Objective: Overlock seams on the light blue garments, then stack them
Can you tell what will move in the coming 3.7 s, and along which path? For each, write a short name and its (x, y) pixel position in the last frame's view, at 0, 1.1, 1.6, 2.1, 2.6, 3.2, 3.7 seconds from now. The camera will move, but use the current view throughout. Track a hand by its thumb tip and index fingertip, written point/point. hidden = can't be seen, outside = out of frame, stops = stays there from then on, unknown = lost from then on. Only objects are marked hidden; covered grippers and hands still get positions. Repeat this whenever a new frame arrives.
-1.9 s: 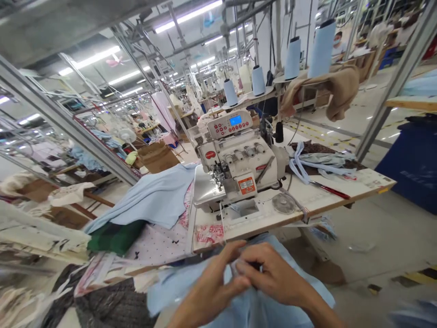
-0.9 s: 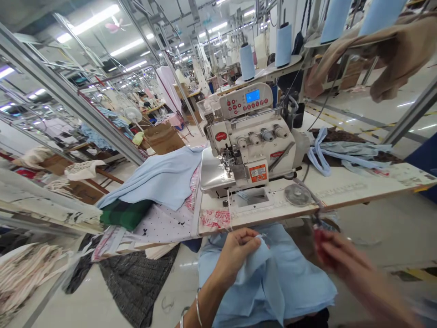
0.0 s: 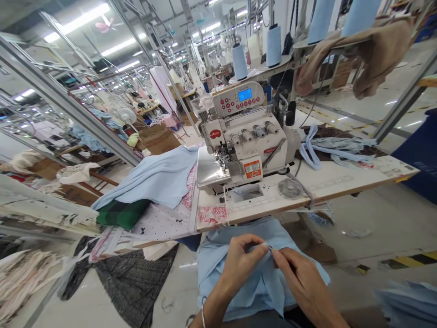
red-handled scissors: (272, 251) hidden hidden hidden (328, 168) (331, 163) (331, 163)
light blue sewn garment: (258, 278) (251, 277) (250, 279) (248, 279) (236, 287) (252, 298) (259, 277)
left hand: (268, 246)/(270, 250) (236, 246)/(237, 251) (237, 250)/(238, 255) (231, 252)/(233, 257) (228, 317)/(230, 322) (262, 268)/(267, 271) (236, 255)/(241, 258)
right hand: (275, 253)/(276, 271) (270, 255)/(279, 279) (254, 260)/(265, 282) (290, 229)/(295, 244) (321, 168)/(325, 163) (278, 281)/(277, 279) (281, 254)/(278, 254)

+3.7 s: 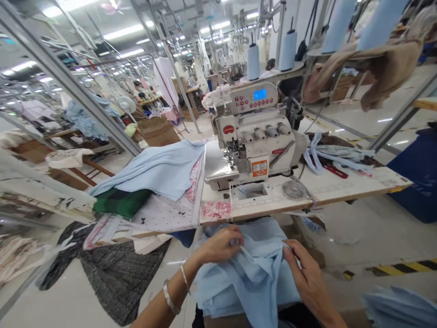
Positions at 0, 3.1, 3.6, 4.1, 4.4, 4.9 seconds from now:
light blue sewn garment: (258, 273) (426, 320) stops
left hand: (239, 250)/(243, 252) (248, 221)/(251, 215) (179, 192)/(183, 189) (176, 185)/(176, 186) (174, 183)/(174, 186) (171, 182)/(171, 185)

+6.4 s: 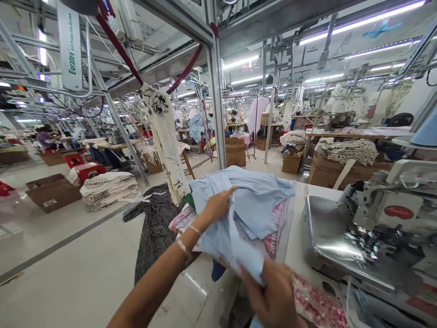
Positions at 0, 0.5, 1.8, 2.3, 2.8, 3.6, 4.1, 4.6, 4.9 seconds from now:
light blue garment panel: (229, 223) (273, 286) (266, 247) (255, 244) stops
light blue garment panel: (276, 315) (276, 315) (276, 315) (276, 315) (276, 315) outside outside outside outside
left hand: (225, 203)/(234, 194) (247, 183)/(252, 180) (276, 275)/(269, 267) outside outside outside outside outside outside
right hand: (247, 269)/(244, 272) (391, 327)/(379, 312) outside outside outside outside outside outside outside

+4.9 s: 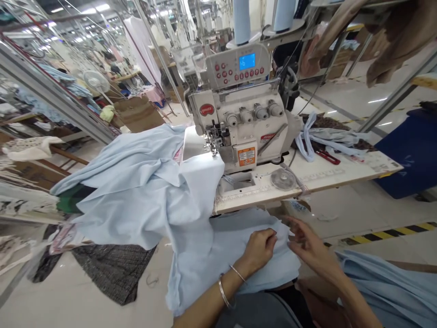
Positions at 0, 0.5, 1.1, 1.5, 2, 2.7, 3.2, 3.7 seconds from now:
light blue garment panel: (154, 202) (154, 202) (154, 202) (154, 202) (154, 202) (154, 202) (163, 186) (156, 186)
light blue garment panel: (236, 251) (256, 241) (138, 209) (144, 231) (132, 228) (150, 219) (146, 206) (144, 198)
left hand: (277, 239)/(279, 243) (213, 276)/(225, 272) (39, 145)/(74, 145) (87, 213)/(94, 218) (156, 213)/(170, 212) (187, 203)/(183, 204) (206, 166)/(203, 175) (206, 163)/(205, 170)

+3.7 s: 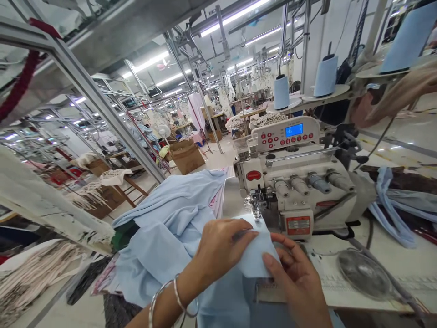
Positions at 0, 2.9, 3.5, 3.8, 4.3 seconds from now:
light blue garment panel: (195, 237) (202, 245) stops
left hand: (256, 233)/(253, 240) (256, 246)/(257, 228) (250, 242)/(259, 232) (258, 253)/(267, 248) (259, 260)/(266, 255)
right hand: (267, 252)/(271, 238) (260, 254)/(262, 253) (262, 258)/(261, 251) (262, 262)/(262, 254) (263, 260)/(260, 259)

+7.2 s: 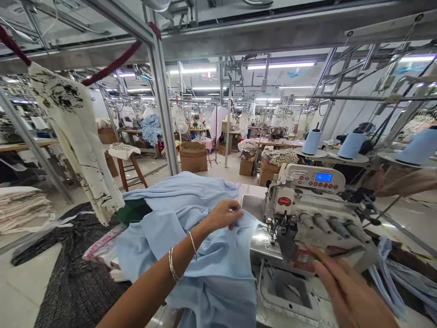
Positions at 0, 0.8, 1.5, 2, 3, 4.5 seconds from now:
red-handled scissors: (320, 255) (281, 242) (342, 285) outside stops
light blue garment panel: (201, 244) (198, 253) (204, 248) (219, 258) (190, 272) (224, 260)
light blue garment panel: (195, 266) (194, 275) (202, 272) (218, 282) (200, 290) (229, 279)
left hand: (244, 213)/(240, 218) (239, 219)/(236, 224) (239, 212)/(235, 214) (264, 231)/(259, 232) (216, 236)/(204, 248) (251, 200)/(254, 183)
right hand: (320, 274)/(311, 251) (277, 244)/(287, 250) unknown

